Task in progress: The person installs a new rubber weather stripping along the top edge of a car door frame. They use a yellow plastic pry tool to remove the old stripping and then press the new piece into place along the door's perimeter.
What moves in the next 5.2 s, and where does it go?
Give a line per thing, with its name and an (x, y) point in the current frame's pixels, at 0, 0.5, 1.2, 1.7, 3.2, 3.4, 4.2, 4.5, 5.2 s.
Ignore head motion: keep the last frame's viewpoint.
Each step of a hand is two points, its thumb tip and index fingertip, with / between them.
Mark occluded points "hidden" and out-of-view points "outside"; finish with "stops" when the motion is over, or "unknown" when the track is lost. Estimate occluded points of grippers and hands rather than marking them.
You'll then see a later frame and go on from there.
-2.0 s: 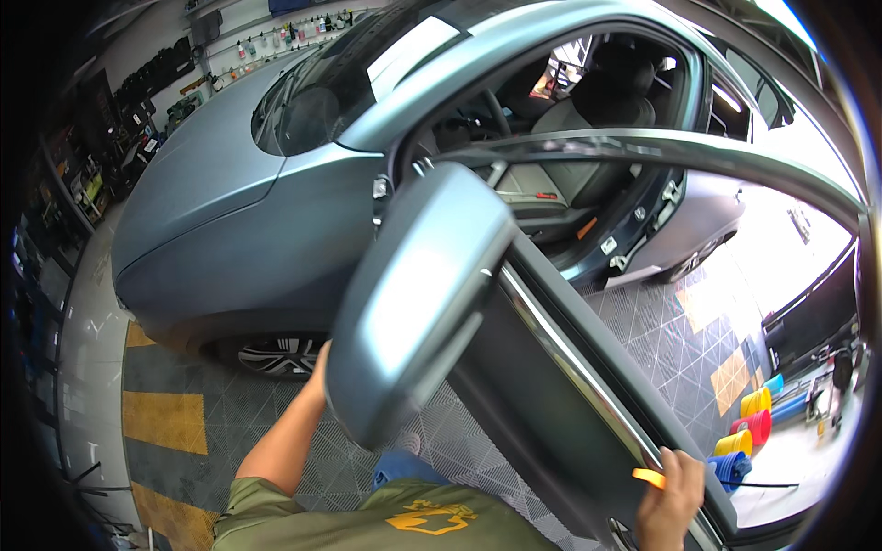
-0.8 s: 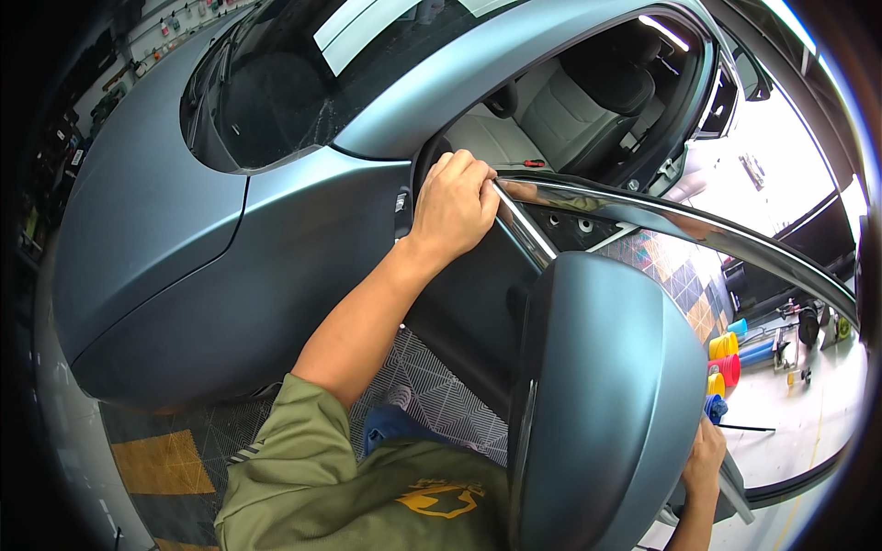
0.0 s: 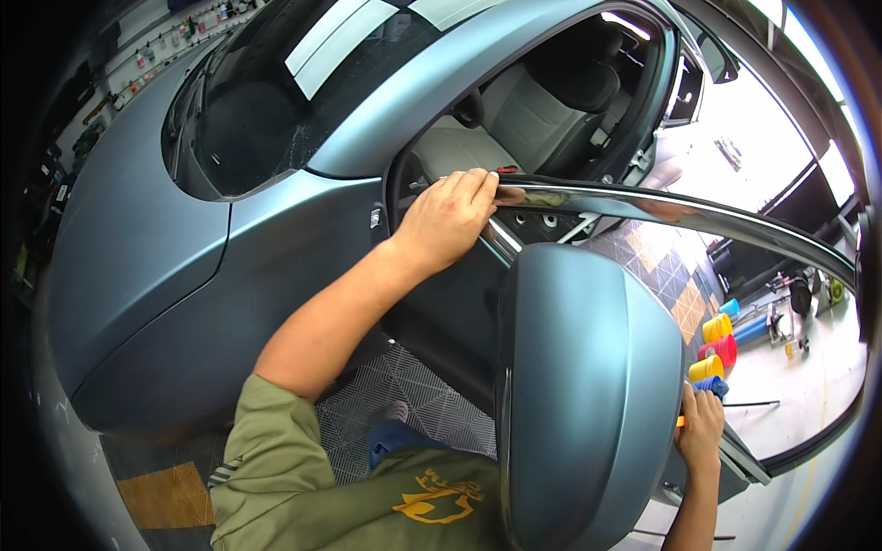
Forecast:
yellow plastic pry tool: (681, 422) (677, 420) (655, 408) (637, 398) (709, 483) (709, 461) (701, 342) (673, 310) (587, 224)
chrome window weather strip: (504, 241) (504, 243) (535, 266) (628, 373) (713, 458) (713, 458) (713, 458) (713, 458) hidden
left hand: (493, 207)/(496, 173) (487, 204)/(494, 179) (464, 210)/(459, 186) (423, 213)/(422, 181) (709, 517)/(704, 514) (716, 490)/(710, 485) (696, 390)/(686, 388) (686, 335)/(678, 330) (620, 213)/(619, 178)
right hand: (672, 411)/(687, 383) (671, 417)/(683, 386) (681, 413)/(695, 391) (661, 403)/(672, 372) (705, 488)/(702, 484) (711, 466)/(705, 464) (704, 348)/(698, 342) (679, 313)/(668, 309) (595, 235)/(580, 233)

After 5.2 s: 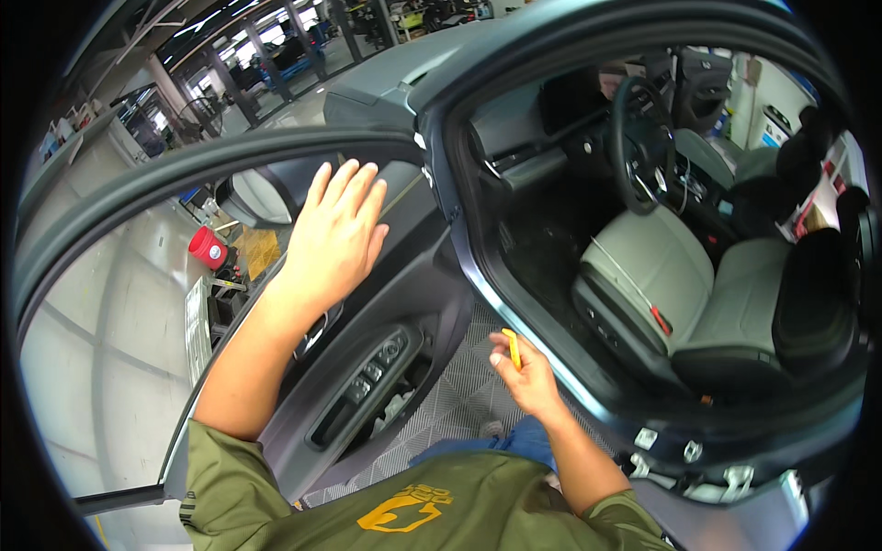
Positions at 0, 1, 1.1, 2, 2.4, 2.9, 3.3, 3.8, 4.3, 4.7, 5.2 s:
yellow plastic pry tool: (514, 349) (429, 161) (430, 160) (433, 141) (415, 149) (409, 147) (406, 144) (404, 143) (408, 151) (429, 149) (406, 150)
left hand: (380, 230)/(383, 180) (390, 158)/(386, 138) (382, 143)/(380, 125) (408, 136)/(390, 124) (408, 137)/(384, 140) (409, 137)/(385, 139) (406, 134)/(383, 141) (392, 160)/(382, 149) (410, 166)/(403, 149) stops
right hand: (492, 357)/(493, 337) (409, 167)/(400, 149) (412, 168)/(399, 149) (426, 146)/(416, 145) (422, 152)/(410, 147) (418, 150)/(407, 148) (415, 143)/(402, 140) (414, 140)/(400, 141) (415, 153)/(406, 150) (421, 140)/(425, 152) (411, 149)/(425, 154)

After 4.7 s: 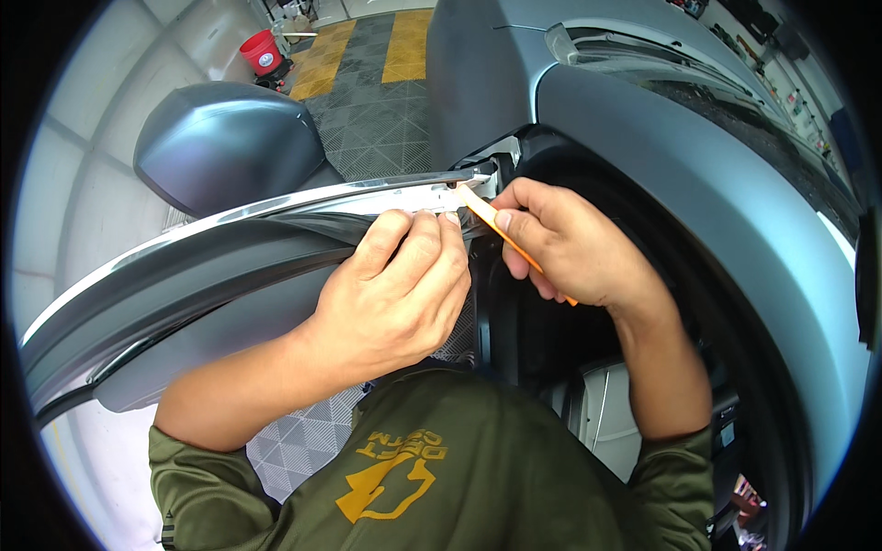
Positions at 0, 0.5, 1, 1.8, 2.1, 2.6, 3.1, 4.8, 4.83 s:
yellow plastic pry tool: (507, 237) (468, 207) (523, 317) (468, 201) (466, 199) (465, 209) (462, 212) (478, 208) (478, 207)
left hand: (445, 266)/(455, 232) (438, 265)/(455, 231) (414, 215)/(432, 183) (438, 183)/(420, 175) (433, 192)/(418, 177) (427, 189)/(395, 181) (435, 189)/(417, 181) (445, 190)/(420, 169) (444, 188)/(422, 169)
right hand: (506, 214)/(498, 231) (476, 220)/(495, 235) (468, 220)/(479, 219) (462, 213)/(473, 212) (478, 213)/(487, 214) (480, 222)/(480, 213) (469, 227)/(475, 224) (488, 225)/(475, 202) (488, 224)/(476, 204)

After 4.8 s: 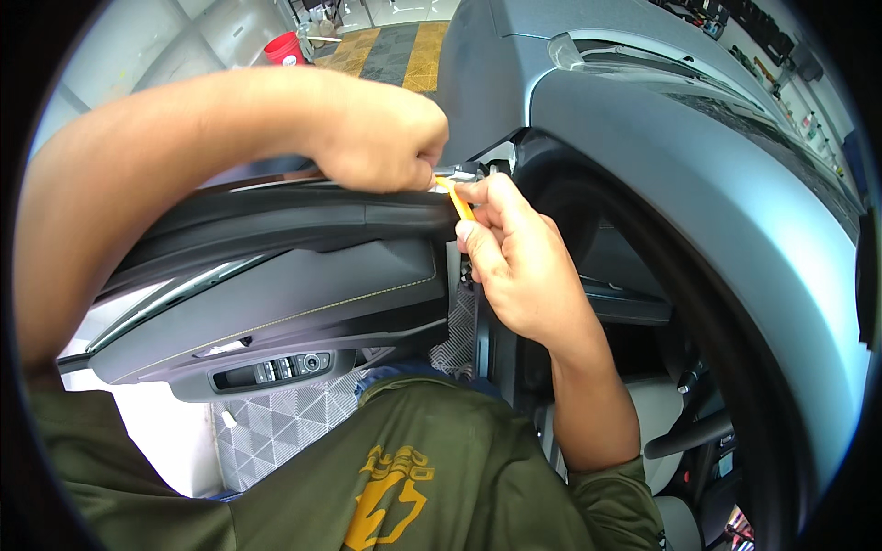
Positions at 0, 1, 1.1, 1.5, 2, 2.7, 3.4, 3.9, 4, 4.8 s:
yellow plastic pry tool: (462, 205) (461, 210) (455, 207) (461, 211) (451, 216) (467, 212) (448, 204) (439, 203) stops
left hand: (427, 184)/(409, 167) (435, 193)/(408, 184) (435, 189)/(410, 181) (448, 182)/(421, 177) (447, 183)/(423, 178) (444, 193)/(427, 172) (435, 207)/(420, 174) (431, 183)/(420, 177) (421, 181)/(412, 176) (420, 183)/(404, 176)
right hand: (470, 222)/(460, 203) (474, 227)/(454, 194) (466, 232)/(446, 198) (473, 238)/(458, 204) (451, 245)/(447, 209) (489, 225)/(475, 218) (463, 206)/(467, 211) (454, 218)/(457, 217) (452, 220)/(457, 219) (461, 211)/(463, 215)

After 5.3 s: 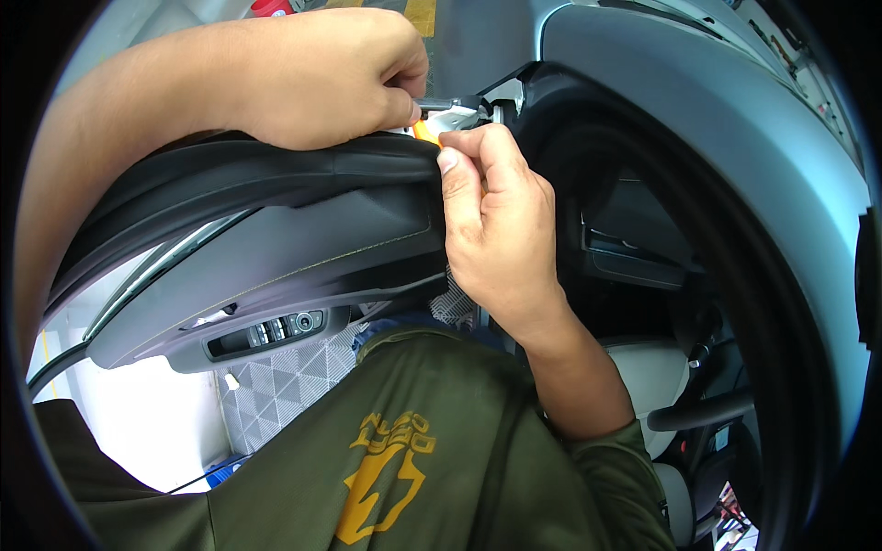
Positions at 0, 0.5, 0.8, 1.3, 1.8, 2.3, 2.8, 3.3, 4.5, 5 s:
yellow plastic pry tool: (427, 135) (436, 141) (429, 147) (456, 148) (460, 141) (463, 154) (449, 158) (457, 153) (493, 144) (474, 64)
left hand: (405, 113)/(391, 109) (407, 121)/(389, 107) (345, 102)/(362, 68) (282, 447)/(286, 388) (195, 317)/(161, 232) (304, 82)/(363, 105) (394, 127)/(412, 116) (412, 131)/(389, 123) (242, 243)/(235, 220) (281, 269)/(257, 183)
right hand: (443, 154)/(448, 152) (457, 154)/(456, 148) (466, 174)/(460, 148) (474, 175)/(461, 126) (472, 165)/(463, 134) (501, 182)/(490, 143) (467, 204)/(465, 135) (467, 180)/(463, 134) (484, 163)/(468, 129) (476, 85)/(458, 47)

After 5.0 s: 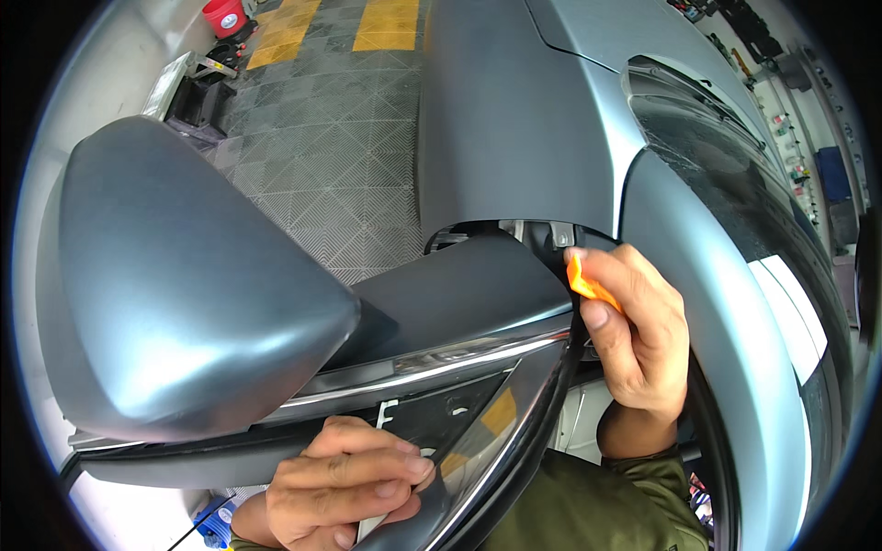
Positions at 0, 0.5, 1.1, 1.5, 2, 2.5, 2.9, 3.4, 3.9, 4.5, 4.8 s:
yellow plastic pry tool: (588, 287) (606, 307) (577, 309) (570, 328) (568, 330) (581, 354) (613, 315) (577, 275) (571, 296) (598, 297) (584, 324)
chrome window weather strip: (331, 390) (331, 390) hidden hidden hidden hidden hidden (287, 328) (317, 363) (327, 366) (319, 367)
left hand: (393, 492)/(405, 487) (364, 495)/(419, 449) (537, 430)/(539, 346) (545, 331)/(560, 300) (536, 302)/(522, 291) (240, 364)/(243, 334) (138, 391)/(131, 393) (174, 413)/(143, 393) (168, 423)/(147, 411) (168, 412)/(146, 407) (182, 429)/(147, 421)
right hand: (582, 305)/(575, 258) (564, 335)/(549, 313) (586, 333)/(581, 287) (600, 343)/(588, 317) (595, 347)/(598, 326) (589, 363)/(580, 352) (605, 333)/(598, 311) (574, 294)/(561, 281) (557, 310)/(552, 303) (563, 306)/(559, 305) (574, 326)/(562, 311)

